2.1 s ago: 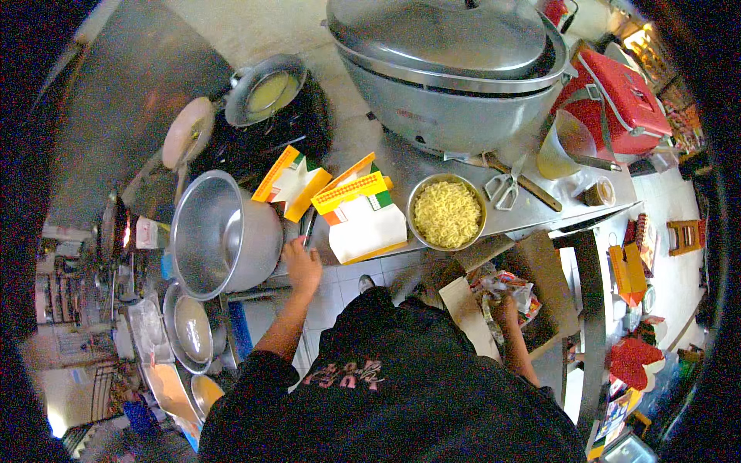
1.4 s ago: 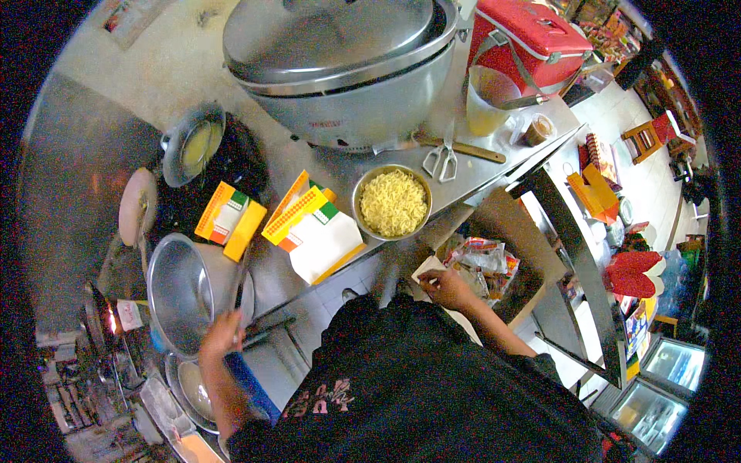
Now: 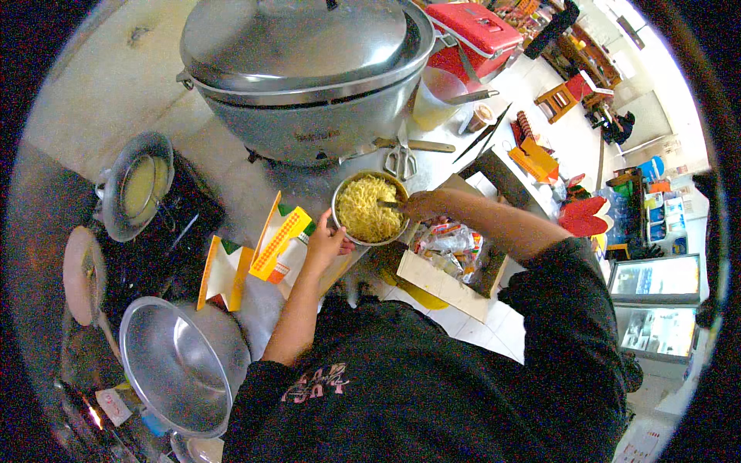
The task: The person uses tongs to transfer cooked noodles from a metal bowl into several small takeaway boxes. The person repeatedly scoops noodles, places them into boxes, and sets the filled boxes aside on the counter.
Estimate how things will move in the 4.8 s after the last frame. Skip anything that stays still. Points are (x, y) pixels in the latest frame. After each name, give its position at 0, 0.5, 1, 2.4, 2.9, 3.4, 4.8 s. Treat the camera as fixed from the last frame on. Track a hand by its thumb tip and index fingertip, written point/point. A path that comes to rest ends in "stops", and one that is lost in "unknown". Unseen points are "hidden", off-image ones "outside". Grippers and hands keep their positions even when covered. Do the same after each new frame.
metal tongs: (391, 205) (401, 218) (401, 201) (392, 205) (386, 196) (400, 188) (414, 188)
left hand: (343, 228)/(330, 207) (345, 234)/(330, 213) (342, 234)/(329, 214) (338, 235)/(328, 225) (341, 237)/(331, 228) stops
right hand: (399, 214)/(423, 224) (408, 224)/(419, 236) (425, 213)/(432, 219) (421, 209)/(423, 202) (401, 193)/(406, 187) (414, 184)/(449, 195) (445, 192)/(452, 199)

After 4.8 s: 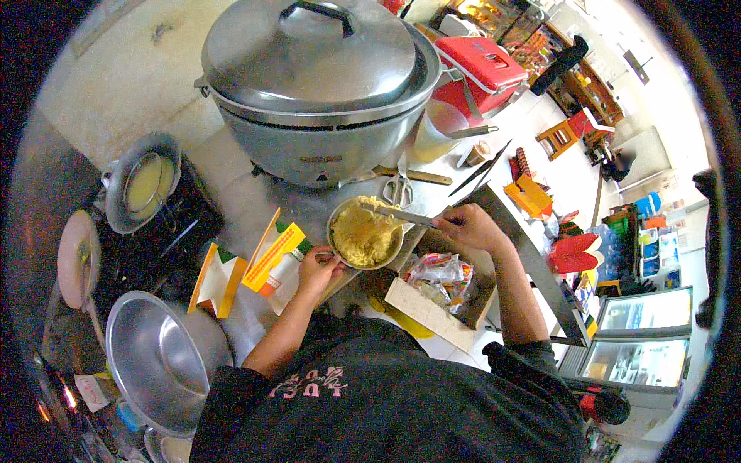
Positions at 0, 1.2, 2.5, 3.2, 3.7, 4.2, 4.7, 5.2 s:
metal tongs: (408, 216) (378, 237) (385, 235) (384, 238) (365, 212) (379, 233) (373, 216) (377, 214)
right hand: (437, 222)/(443, 230) (388, 236)/(393, 235) (399, 244)/(407, 250) (395, 243)/(410, 235) (395, 219)/(401, 215) (395, 231)/(404, 227) (392, 221)/(395, 215) (391, 210)/(409, 194)

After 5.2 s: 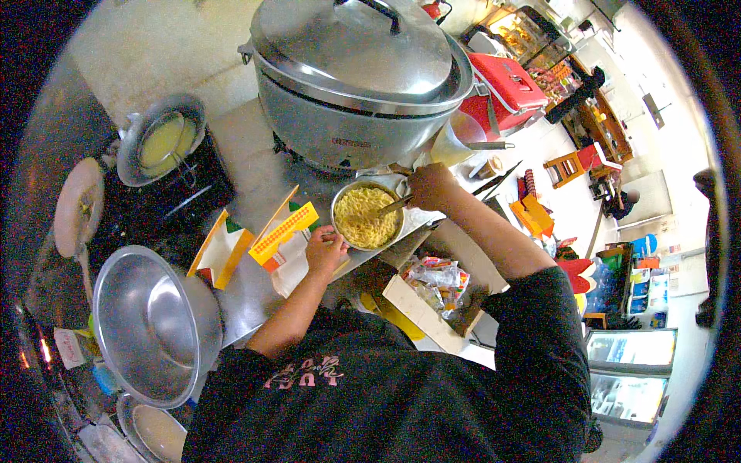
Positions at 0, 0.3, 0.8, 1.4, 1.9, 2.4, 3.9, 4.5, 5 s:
metal tongs: (391, 207) (398, 209) (396, 226) (404, 231) (384, 223) (383, 213) (380, 208) (399, 213) (392, 233)
right hand: (406, 206)/(424, 194) (410, 210)/(436, 202) (405, 233)/(414, 247) (416, 241)/(431, 242) (411, 222)/(415, 221) (402, 219)/(401, 215) (401, 210)/(402, 206) (421, 218)/(436, 205) (405, 238)/(407, 246)

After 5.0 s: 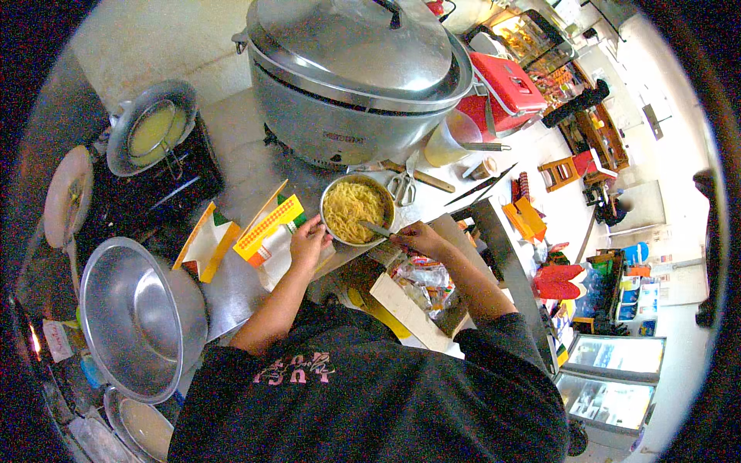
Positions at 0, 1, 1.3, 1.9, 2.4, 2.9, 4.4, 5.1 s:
metal tongs: (381, 230) (412, 208) (388, 208) (372, 222) (378, 213) (379, 212) (370, 211) (358, 221)
small metal bowl of noodles: (357, 210) (355, 213) (356, 210) (353, 213) (340, 211) stops
left hand: (324, 227)/(321, 217) (316, 232)/(317, 220) (319, 228)/(319, 217) (314, 231)/(314, 218) (298, 226)/(298, 215) (312, 235)/(303, 217) stops
right hand: (393, 237)/(396, 244) (422, 222)/(442, 213) (409, 218)/(420, 216) (380, 223)/(391, 223) (393, 224)/(397, 232) (406, 212)/(411, 214) (393, 213)/(396, 205) (366, 232)/(375, 243)

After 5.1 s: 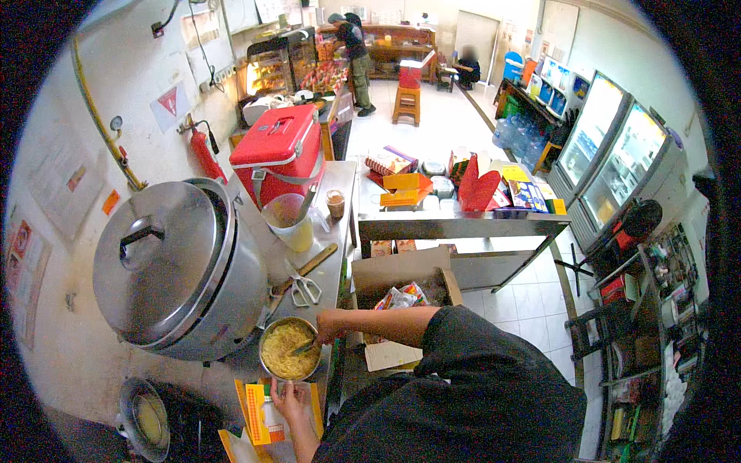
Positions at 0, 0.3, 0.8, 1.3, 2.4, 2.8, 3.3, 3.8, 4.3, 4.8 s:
metal tongs: (304, 346) (307, 343) (294, 328) (298, 339) (299, 343) (299, 331) (298, 339) (315, 330) (319, 343) (309, 349)
right hand: (316, 346)/(331, 344) (324, 345)/(335, 343) (319, 330)/(329, 323) (312, 318)/(313, 315) (308, 339)/(308, 334) (319, 318)/(318, 302) (308, 331)/(307, 316) (336, 325)/(342, 324) (336, 336)/(339, 320) (326, 333)/(332, 327)

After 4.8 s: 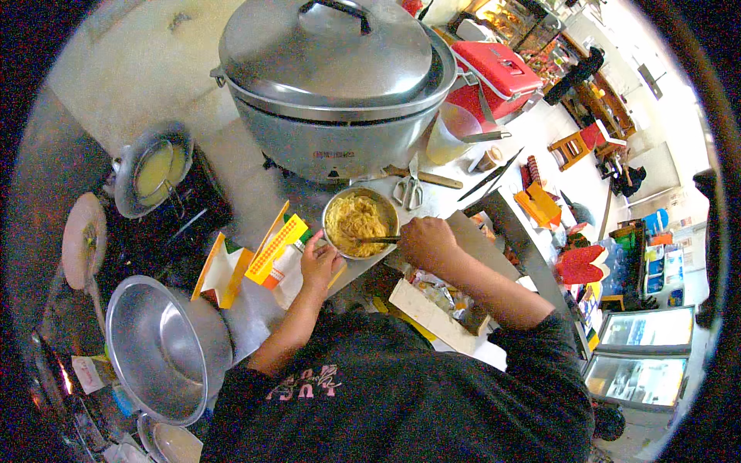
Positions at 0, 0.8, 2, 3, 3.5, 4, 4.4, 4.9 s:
metal tongs: (377, 240) (380, 220) (379, 225) (393, 205) (385, 201) (381, 205) (385, 219) (371, 217)
left hand: (336, 250)/(323, 233) (330, 245)/(318, 227) (330, 245)/(326, 228) (337, 240)/(328, 226) (339, 242)/(330, 226) (338, 241)/(330, 225) (340, 237)/(330, 224) (346, 238)/(333, 221)
right hand: (407, 242)/(414, 242) (387, 221)/(404, 216) (393, 236)/(411, 227) (411, 204)/(427, 200) (398, 204)/(408, 196) (394, 202)/(398, 198) (401, 211)/(404, 208) (397, 217)/(401, 213)

